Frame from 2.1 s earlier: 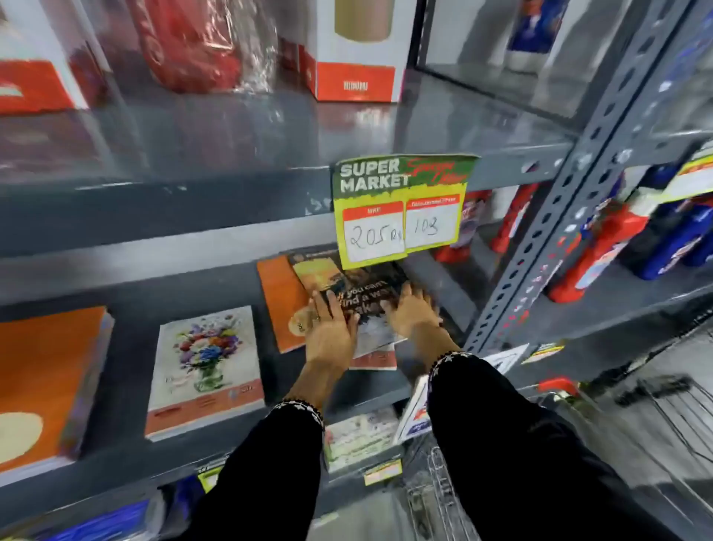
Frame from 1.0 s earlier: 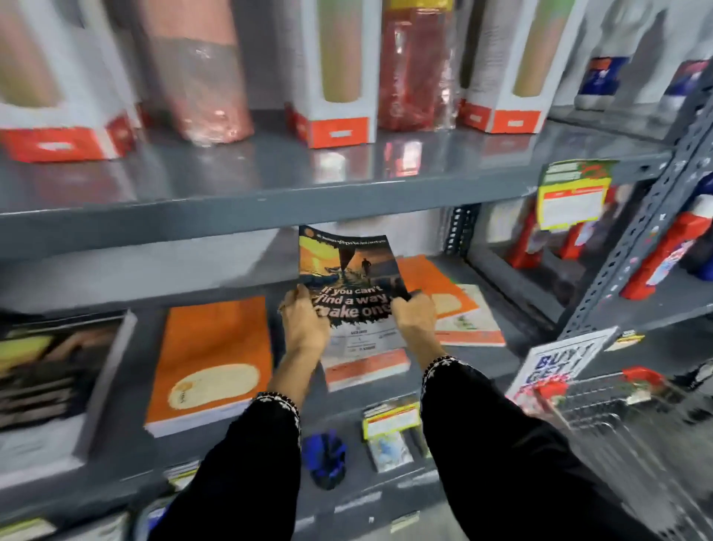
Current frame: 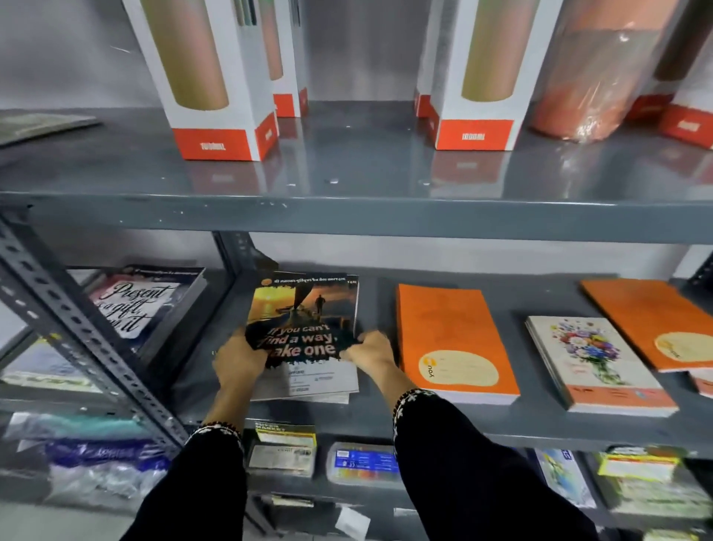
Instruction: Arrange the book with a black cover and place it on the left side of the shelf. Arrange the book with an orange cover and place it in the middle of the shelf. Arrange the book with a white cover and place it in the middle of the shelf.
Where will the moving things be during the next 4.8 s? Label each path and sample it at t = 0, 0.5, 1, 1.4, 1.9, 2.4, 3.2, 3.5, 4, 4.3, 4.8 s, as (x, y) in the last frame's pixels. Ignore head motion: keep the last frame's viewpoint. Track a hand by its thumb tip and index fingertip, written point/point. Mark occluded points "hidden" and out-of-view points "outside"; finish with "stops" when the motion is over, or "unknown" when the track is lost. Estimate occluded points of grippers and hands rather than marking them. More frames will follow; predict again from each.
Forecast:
black quote-cover book: (303, 338) (274, 323) stops
orange notebook: (657, 321) (657, 321) (672, 316) (676, 318) (608, 304) (451, 327) (440, 334) stops
white floral notebook: (703, 382) (703, 382) (703, 382) (703, 382) (703, 382) (703, 382) outside outside (671, 334) (598, 352) (602, 358)
green coffee notebook: hidden hidden hidden hidden (672, 316) (672, 316) (672, 316) (672, 316) (672, 316) (672, 316) (685, 327)
left hand: (257, 356)/(246, 332) (484, 318)/(477, 292) (677, 341)/(633, 329) (667, 348)/(622, 320) (588, 327)/(565, 304) (432, 360)/(407, 337) (658, 349)/(631, 324) outside/(694, 369) (651, 349)/(636, 344) (574, 366)/(558, 364) (652, 343)/(642, 340)
right hand: (342, 355)/(352, 350) (566, 319)/(565, 312) outside outside (637, 339)/(654, 341) (485, 371)/(504, 365) outside outside (695, 349)/(701, 359) (637, 370)/(633, 370) outside

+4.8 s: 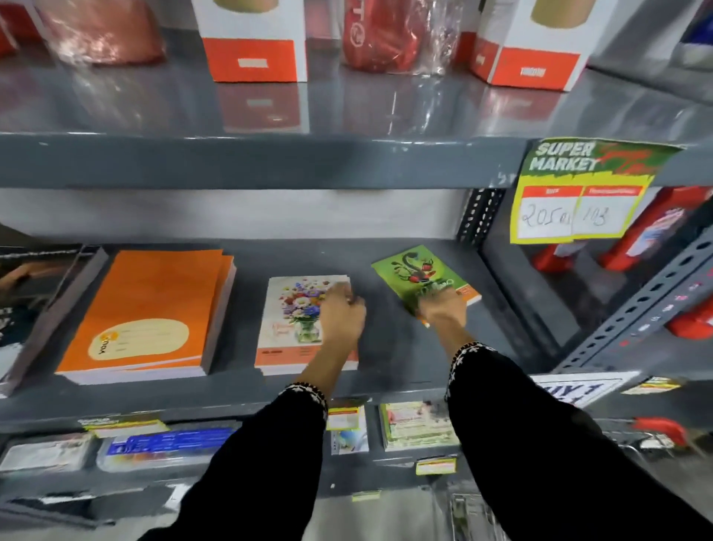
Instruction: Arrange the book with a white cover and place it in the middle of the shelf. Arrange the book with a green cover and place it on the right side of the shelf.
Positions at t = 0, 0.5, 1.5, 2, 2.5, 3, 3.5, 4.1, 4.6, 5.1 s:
green coffee notebook: (423, 281) (419, 284) (306, 310) (309, 311) (311, 311) (310, 312) (309, 314) (309, 314) (308, 314) (302, 316)
left hand: (353, 300)/(352, 298) (416, 308)/(410, 310) (259, 350)/(264, 357) (260, 351)/(273, 351) (261, 373)/(265, 342) (255, 365)/(263, 344) (254, 366)/(264, 354) (253, 363)/(265, 357) (253, 363)/(263, 361) (214, 361)/(221, 340)
right hand: (423, 302)/(436, 300) (458, 302)/(473, 296) (327, 345)/(341, 349) (350, 369)/(348, 337) (352, 358)/(350, 336) (354, 361)/(349, 345) (355, 362)/(350, 348) (360, 358)/(352, 345) (360, 361)/(350, 358) (306, 359)/(308, 335)

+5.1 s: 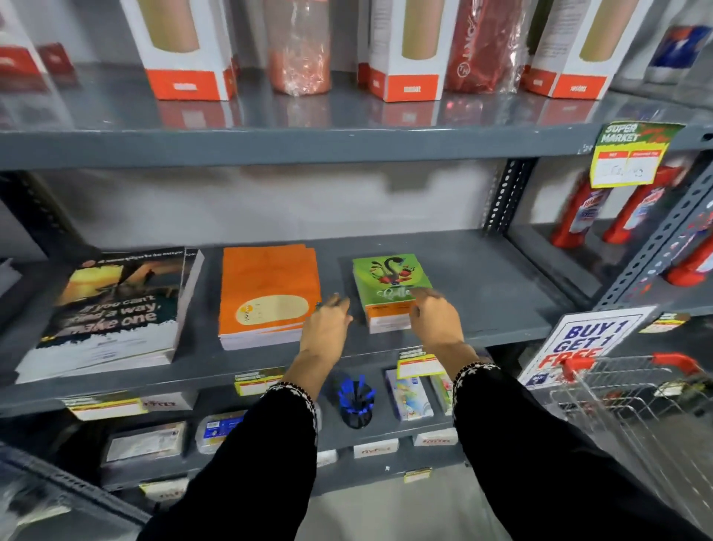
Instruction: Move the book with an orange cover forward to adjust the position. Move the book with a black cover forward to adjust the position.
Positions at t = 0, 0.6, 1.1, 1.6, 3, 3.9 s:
black quote-cover book: (117, 309) (117, 309) (117, 309) (117, 309) (137, 308) (137, 304)
orange notebook: (267, 288) (271, 287) (275, 287) (277, 286) (251, 291) (251, 291)
stack of orange notebooks: (265, 337) (281, 335) (280, 335) (280, 335) (261, 338) (261, 338)
stack of black books: (111, 365) (111, 365) (111, 365) (111, 365) (127, 362) (117, 364)
left hand: (347, 315)/(346, 302) (227, 331)/(232, 320) (227, 330)/(232, 319) (225, 336)/(231, 331) (50, 380)/(45, 350) (14, 367)/(37, 357)
right hand: (419, 306)/(413, 292) (322, 331)/(322, 309) (334, 325)/(327, 318) (323, 325)/(324, 313) (160, 371)/(178, 334) (170, 350)/(172, 350)

